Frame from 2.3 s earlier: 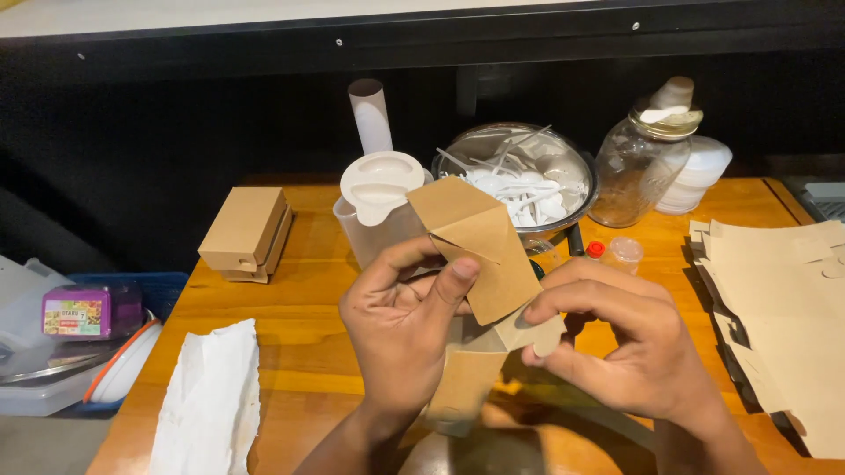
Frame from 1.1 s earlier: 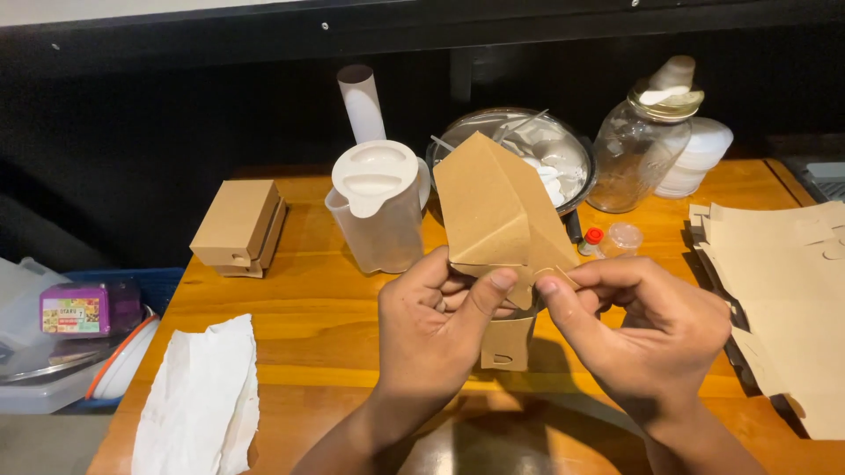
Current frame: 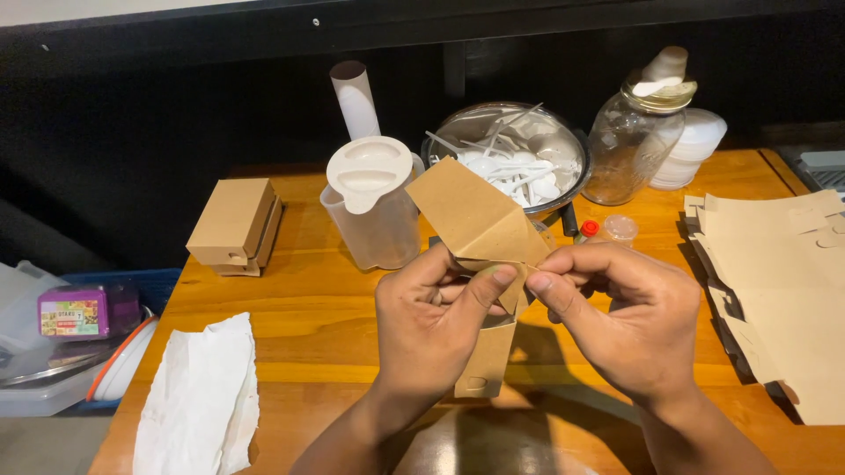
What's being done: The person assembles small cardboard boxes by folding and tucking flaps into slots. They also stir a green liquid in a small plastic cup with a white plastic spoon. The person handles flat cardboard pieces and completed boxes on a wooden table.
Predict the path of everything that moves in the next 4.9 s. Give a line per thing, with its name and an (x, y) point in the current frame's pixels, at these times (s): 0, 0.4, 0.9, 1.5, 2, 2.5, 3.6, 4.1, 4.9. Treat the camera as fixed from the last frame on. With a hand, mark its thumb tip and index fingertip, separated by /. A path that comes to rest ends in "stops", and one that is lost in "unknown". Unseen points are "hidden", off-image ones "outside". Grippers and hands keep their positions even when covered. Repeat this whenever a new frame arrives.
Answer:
brown cardboard box: (486, 264) (517, 267) (590, 234) (587, 245) (587, 248) (577, 268) (523, 385) (532, 389) (532, 389)
white plastic spoon: hidden hidden hidden hidden hidden hidden (504, 245) (504, 245) (525, 255)
left hand: (510, 272)/(506, 269) (552, 324)/(560, 363) (501, 309)/(442, 162) (561, 357)/(516, 190) (604, 377)/(532, 204) (581, 395)/(531, 215) (503, 442)/(538, 368) (489, 310)/(490, 295) (512, 290)/(498, 238)
right hand: (535, 277)/(544, 275) (615, 259)/(596, 151) (691, 266)/(723, 126) (624, 264)/(679, 141) (653, 275)/(652, 154) (680, 292)/(650, 168) (617, 416)/(621, 432) (617, 298)/(624, 301) (527, 245)/(525, 246)

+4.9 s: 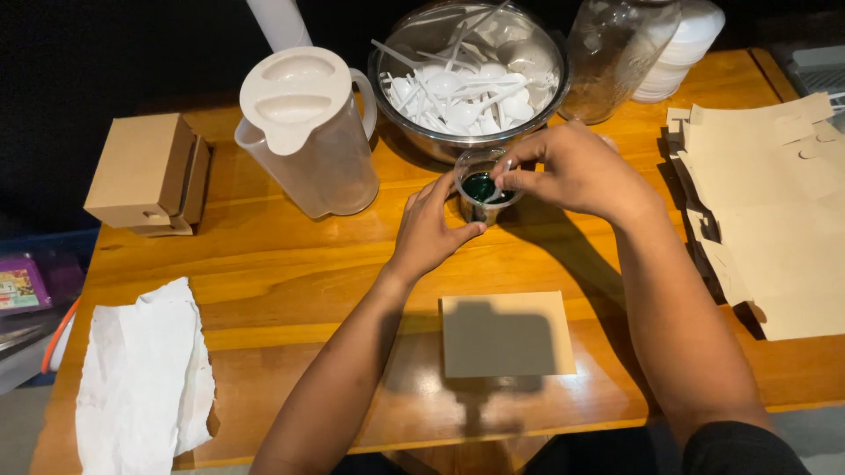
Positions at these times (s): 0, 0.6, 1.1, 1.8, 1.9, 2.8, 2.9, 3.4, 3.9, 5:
white plastic spoon: (496, 189) (498, 168) (495, 178) (492, 167) (489, 178) (497, 185) (498, 188) (479, 179) (483, 173) (478, 168)
right hand: (498, 177)/(496, 177) (494, 158)/(488, 158) (488, 168)/(480, 164) (485, 162)/(479, 160) (481, 166)/(475, 163) (510, 193)/(500, 193) (511, 197)/(503, 196) (492, 180)/(480, 175) (491, 170)/(482, 168) (490, 157)/(477, 145)

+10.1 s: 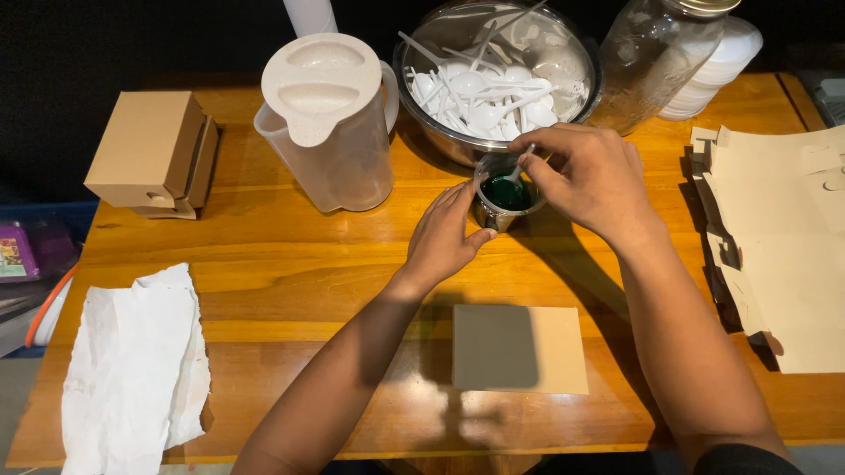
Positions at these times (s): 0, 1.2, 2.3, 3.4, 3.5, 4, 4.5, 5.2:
right hand: (531, 161)/(516, 149) (532, 157)/(516, 146) (525, 167)/(514, 161) (542, 150)/(540, 147) (539, 149)/(538, 147) (535, 158)/(531, 153) (540, 158)/(537, 158) (540, 173)/(531, 167)

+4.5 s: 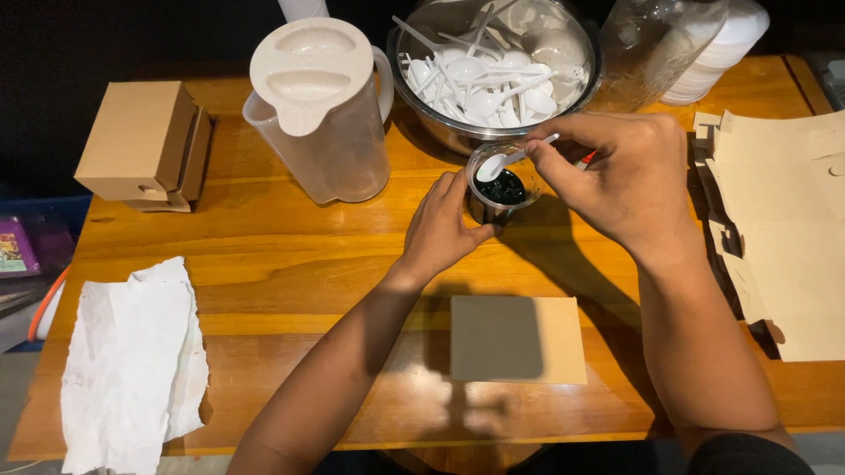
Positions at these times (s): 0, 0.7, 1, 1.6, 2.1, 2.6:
right hand: (536, 144)/(534, 143) (537, 159)/(528, 153) (526, 155)/(517, 150) (521, 162)/(515, 155) (518, 155)/(508, 148) (524, 154)/(514, 148)

